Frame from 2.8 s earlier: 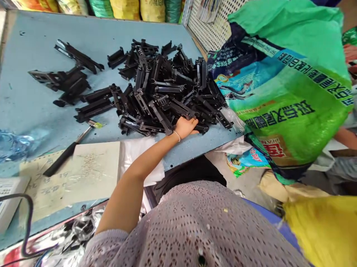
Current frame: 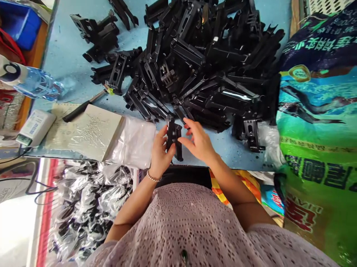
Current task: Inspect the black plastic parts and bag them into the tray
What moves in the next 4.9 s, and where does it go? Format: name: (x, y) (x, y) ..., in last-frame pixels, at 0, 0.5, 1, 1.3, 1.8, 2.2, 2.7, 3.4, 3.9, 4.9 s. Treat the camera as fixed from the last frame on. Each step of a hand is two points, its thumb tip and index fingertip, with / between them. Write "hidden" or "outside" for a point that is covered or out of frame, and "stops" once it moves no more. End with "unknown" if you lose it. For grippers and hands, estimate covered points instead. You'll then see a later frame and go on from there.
black plastic part: (173, 139) (183, 135) (181, 138) (179, 140) (182, 143) (212, 157) stops
black plastic part: hidden hidden hidden (190, 99) (190, 99) (172, 121) (167, 142) (174, 138) (182, 143) (200, 155)
black plastic part: hidden hidden hidden hidden hidden (211, 105) (211, 105) (209, 106) (180, 139) (155, 137)
left hand: (170, 145)/(158, 126) (178, 129)/(171, 112) unknown
right hand: (177, 133)/(176, 121) (190, 127)/(186, 115) (182, 110)/(179, 98) (177, 127)/(180, 128) (182, 123)/(183, 122) (178, 128)/(178, 116) (170, 145)/(173, 149) (205, 112)/(208, 105) (177, 143)/(181, 141) (159, 143)/(160, 143)

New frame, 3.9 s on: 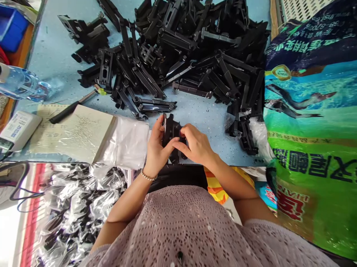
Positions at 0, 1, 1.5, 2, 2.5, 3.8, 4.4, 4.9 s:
black plastic part: (181, 136) (207, 137) stops
black plastic part: (172, 135) (148, 136) (164, 149) (164, 149) (182, 136) (192, 139) stops
black plastic part: (157, 106) (157, 106) (150, 125) (155, 141) (164, 142) (180, 138) stops
black plastic part: hidden hidden hidden hidden hidden (161, 140) (151, 143) (154, 148)
left hand: (171, 138)/(154, 115) (147, 132)/(130, 116) (143, 129)/(143, 118) (148, 130)/(155, 132) (157, 133)/(146, 123) (162, 146)/(152, 119) (151, 144)/(152, 125) (154, 151)/(157, 133)
right hand: (169, 140)/(174, 139) (152, 142)/(153, 142) (158, 133)/(159, 125) (155, 149)/(162, 149) (177, 135)/(175, 132) (161, 120)/(165, 132) (157, 130)/(164, 134) (158, 134)/(166, 133)

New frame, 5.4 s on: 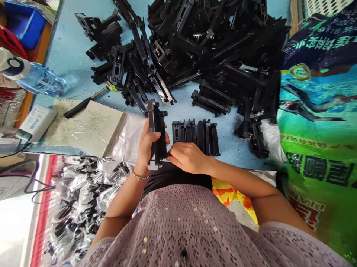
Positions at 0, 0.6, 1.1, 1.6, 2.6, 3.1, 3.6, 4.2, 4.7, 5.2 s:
black plastic part: (178, 133) (178, 133) (178, 133) (178, 133) (178, 133) (178, 133) (178, 133) (183, 144) (167, 126) (142, 138)
black plastic part: (157, 134) (171, 135) (175, 127) (139, 134) (143, 139) hidden hidden hidden hidden hidden
clear plastic bag: hidden hidden hidden hidden hidden (127, 142) (127, 142) (137, 140) (134, 139) (126, 143)
left hand: (153, 134)/(154, 123) (165, 132)/(168, 126) (142, 142)/(139, 144) (128, 149)/(122, 152) (141, 173)/(147, 158) (93, 193)/(100, 191) unknown
right hand: (160, 159)/(168, 161) (197, 146)/(195, 136) (172, 153)/(170, 140) (146, 149)/(143, 148) (145, 159)/(147, 155) (146, 172)/(144, 166) (158, 169)/(153, 166) (186, 132)/(173, 130) (176, 134)/(170, 125) (142, 145)/(143, 145)

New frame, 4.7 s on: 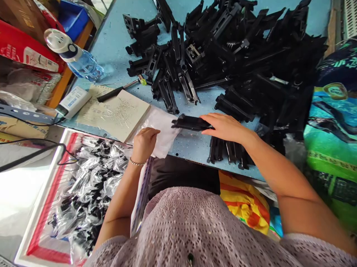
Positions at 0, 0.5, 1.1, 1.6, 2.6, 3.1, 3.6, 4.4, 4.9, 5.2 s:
black plastic part: (216, 150) (216, 150) (216, 150) (216, 150) (216, 150) (221, 142) (183, 129) (158, 127) (175, 134) (170, 149)
black plastic part: (192, 123) (173, 129) (167, 140) (136, 153) hidden hidden hidden hidden hidden hidden
clear plastic bag: (160, 131) (154, 132) (154, 137) (127, 156) hidden hidden hidden hidden hidden hidden
left hand: (150, 136)/(154, 134) (138, 141)/(147, 134) (153, 165)/(162, 149) (141, 184)/(149, 174) unknown
right hand: (198, 133)/(192, 124) (168, 137)/(165, 138) (168, 151)/(163, 138) (157, 180)/(153, 173) (166, 166)/(164, 165) (203, 156)/(204, 159) (179, 139)/(174, 141) (157, 138)/(154, 139) (172, 147)/(170, 150) (169, 155)/(168, 161)

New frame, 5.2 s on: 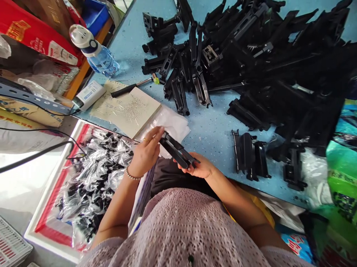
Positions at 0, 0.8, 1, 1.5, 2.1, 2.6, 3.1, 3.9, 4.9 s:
black plastic part: (244, 154) (244, 154) (244, 154) (244, 154) (203, 140) (217, 133) (193, 133) (149, 140) hidden
clear plastic bag: hidden (163, 130) (163, 130) (170, 131) (170, 130) (171, 131) (169, 131) (148, 138) hidden
left hand: (153, 148)/(164, 132) (87, 156)/(85, 158) (109, 159)/(105, 165) (166, 137)/(163, 140) (161, 141)/(160, 143) (166, 129)/(165, 132) (153, 132)/(160, 126) (144, 171)/(153, 158) (142, 164)/(135, 166)
right hand: (176, 156)/(174, 162) (165, 163)/(163, 161) (172, 162)/(169, 160) (229, 157)/(222, 151) (208, 149)/(208, 142) (217, 144)/(203, 143) (192, 144)/(190, 137) (174, 157)/(163, 152) (241, 159)/(234, 154)

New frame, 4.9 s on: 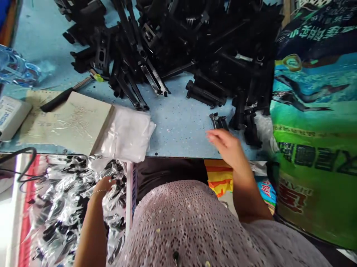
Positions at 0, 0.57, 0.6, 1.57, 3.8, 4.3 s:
black plastic part: (219, 125) (202, 130) (202, 130) (148, 131) hidden hidden
left hand: (119, 174)/(113, 179) (133, 138)/(130, 142) (133, 138)/(128, 142) (108, 148)/(118, 140) unknown
right hand: (205, 138)/(199, 135) (202, 139)/(205, 138) (200, 140)/(204, 139) (142, 134)/(146, 138) outside outside

